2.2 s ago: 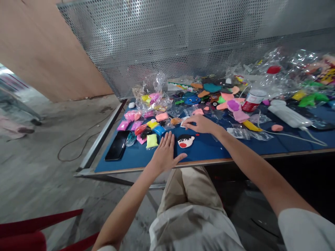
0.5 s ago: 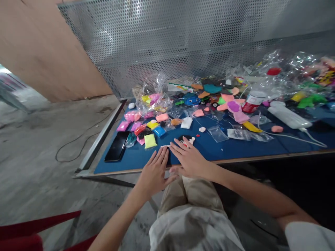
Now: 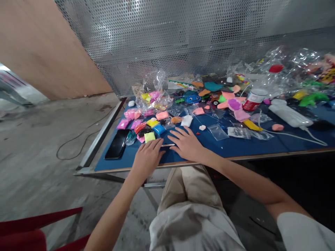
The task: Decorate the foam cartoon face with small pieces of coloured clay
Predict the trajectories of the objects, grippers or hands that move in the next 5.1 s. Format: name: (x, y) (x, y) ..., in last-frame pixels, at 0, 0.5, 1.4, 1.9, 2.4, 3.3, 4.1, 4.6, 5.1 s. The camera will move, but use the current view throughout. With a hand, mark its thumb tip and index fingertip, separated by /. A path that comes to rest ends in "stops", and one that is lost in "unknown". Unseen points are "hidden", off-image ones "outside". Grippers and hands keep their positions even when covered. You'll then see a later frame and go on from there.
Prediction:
foam cartoon face: (186, 140) (186, 140) (186, 140) (185, 140) (185, 137) (187, 119) stops
thin white clay strip: (167, 145) (165, 136) (173, 127) (171, 120) (168, 109) (180, 118) stops
left hand: (164, 152)/(164, 142) (165, 139)/(163, 139) (175, 133)/(174, 130) (174, 123)/(174, 119) (171, 108)/(169, 110) (182, 120)/(180, 120) (181, 119)/(181, 117) (183, 125)/(180, 115) (184, 127)/(180, 116)
right hand: (170, 148)/(167, 139) (164, 140)/(162, 137) (174, 134)/(168, 128) (183, 139)/(178, 129) (184, 141)/(180, 133) (184, 120)/(181, 114) stops

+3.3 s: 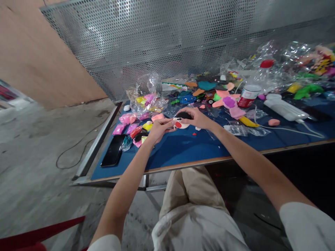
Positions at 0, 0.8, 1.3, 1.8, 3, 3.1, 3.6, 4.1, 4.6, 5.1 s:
foam cartoon face: (182, 121) (183, 119) (182, 119) (181, 120) (176, 116) (176, 115) (175, 116) (175, 116) (174, 111) (173, 113)
thin white clay strip: (175, 120) (175, 120) (174, 119) (173, 120) (171, 118) (170, 118) (170, 117) (170, 117) (167, 113) (167, 114)
left hand: (177, 122)/(176, 121) (175, 121)/(176, 118) (179, 127)/(175, 117) (180, 128)/(175, 117) (171, 118)/(171, 120) (170, 118)/(171, 119) (170, 118)/(171, 119) (170, 118)/(170, 118) (167, 116)/(168, 115) (172, 121)/(168, 113)
right hand: (179, 122)/(176, 116) (180, 120)/(177, 113) (179, 120)/(176, 112) (178, 120)/(175, 113) (171, 113)/(170, 110) (170, 112)/(170, 109) (169, 112)/(168, 110) (168, 111)/(167, 110) (168, 106)/(168, 106) (170, 104)/(168, 105)

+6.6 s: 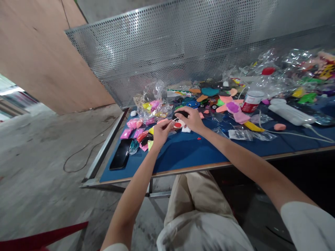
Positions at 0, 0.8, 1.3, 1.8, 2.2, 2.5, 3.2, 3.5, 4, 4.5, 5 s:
foam cartoon face: (180, 121) (182, 121) (182, 121) (182, 121) (182, 120) (182, 119) (182, 120) (182, 121) (180, 127) (168, 129) (176, 147)
thin white clay strip: (175, 121) (177, 121) (177, 121) (177, 121) (176, 121) (176, 122) hidden hidden hidden (179, 123) (163, 129)
left hand: (176, 122)/(175, 123) (177, 122)/(178, 122) (178, 122)/(179, 124) (178, 123)/(179, 125) (179, 124)/(180, 126) (181, 126)/(180, 128) (184, 127)/(181, 129) (184, 128)/(181, 129) (183, 128)/(179, 128) (170, 128)/(167, 127) (164, 132)/(166, 132)
right hand: (174, 113)/(173, 114) (177, 114)/(176, 115) (178, 114)/(176, 114) (179, 112)/(177, 114) (180, 111)/(178, 113) (180, 111)/(178, 113) (179, 111)/(178, 113) (177, 114)/(177, 113) (174, 117)/(176, 121) (178, 123)/(177, 125) (169, 132)/(160, 130)

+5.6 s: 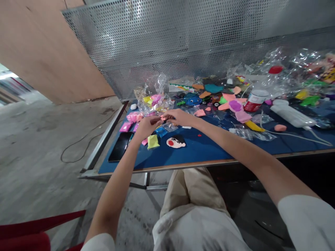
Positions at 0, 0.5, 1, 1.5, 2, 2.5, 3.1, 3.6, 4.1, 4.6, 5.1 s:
foam cartoon face: (176, 142) (176, 142) (176, 142) (176, 142) (176, 142) (177, 143) (178, 111) (184, 107) (183, 112) (184, 122) (186, 124)
thin white clay strip: (162, 117) (164, 123) (166, 129) (172, 138) (175, 139) (171, 142) (160, 117) (171, 110) (168, 110) (174, 147) (173, 148)
left hand: (163, 121)/(163, 119) (147, 124)/(148, 125) (165, 130)/(164, 129) (174, 141)/(175, 137) (173, 141)/(176, 140) (172, 141)/(174, 140) (163, 118)/(159, 116) (171, 107)/(172, 109) (171, 111)/(169, 110) (176, 150)/(177, 142) (184, 177)/(179, 148)
right hand: (166, 121)/(160, 119) (170, 126)/(170, 128) (169, 130)/(168, 131) (173, 143)/(172, 141) (176, 137)/(179, 138) (174, 141)/(177, 136) (178, 111)/(179, 110) (186, 105)/(185, 106) (184, 111)/(184, 111) (183, 120)/(181, 119) (184, 122)/(182, 121)

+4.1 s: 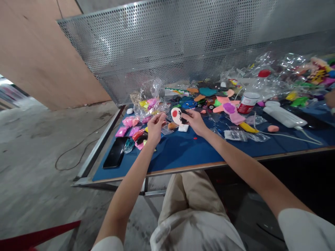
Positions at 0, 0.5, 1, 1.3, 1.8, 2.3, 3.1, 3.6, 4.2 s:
foam cartoon face: (178, 116) (180, 126) (181, 128) (181, 127) (181, 127) (180, 123) (179, 126) stops
thin white clay strip: (164, 115) (170, 151) (170, 153) (169, 154) (169, 156) (169, 152) (170, 152) (169, 147) (161, 157)
left hand: (166, 115)/(165, 114) (173, 154)/(173, 146) (181, 182)/(176, 152) (183, 164)/(177, 142) (174, 176)/(169, 149) (168, 151)/(167, 152) (175, 171)/(170, 148) (173, 167)/(169, 143) (162, 157)/(166, 155)
right hand: (180, 115)/(179, 115) (179, 124)/(177, 123) (180, 126)/(178, 125) (179, 125)/(178, 124) (179, 124)/(178, 124) (179, 121)/(180, 120) (178, 124)/(178, 122) stops

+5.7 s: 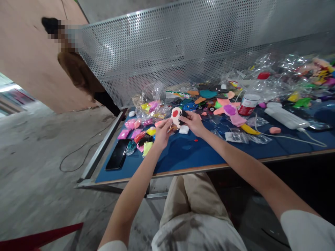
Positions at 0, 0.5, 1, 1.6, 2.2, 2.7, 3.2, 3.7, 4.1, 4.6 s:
foam cartoon face: (177, 116) (178, 117) (178, 118) (177, 122) (164, 116) (168, 119) (170, 121) stops
thin white clay strip: (171, 123) (172, 121) (171, 120) (172, 119) (174, 117) (177, 117) (177, 117) (177, 117) (176, 119) (176, 119)
left hand: (173, 119)/(172, 120) (173, 120)/(172, 118) (171, 119)/(171, 117) (180, 125)/(177, 122) (171, 119)/(167, 120) (178, 123)/(172, 120) (180, 125)/(175, 122) (177, 122)/(173, 121) stops

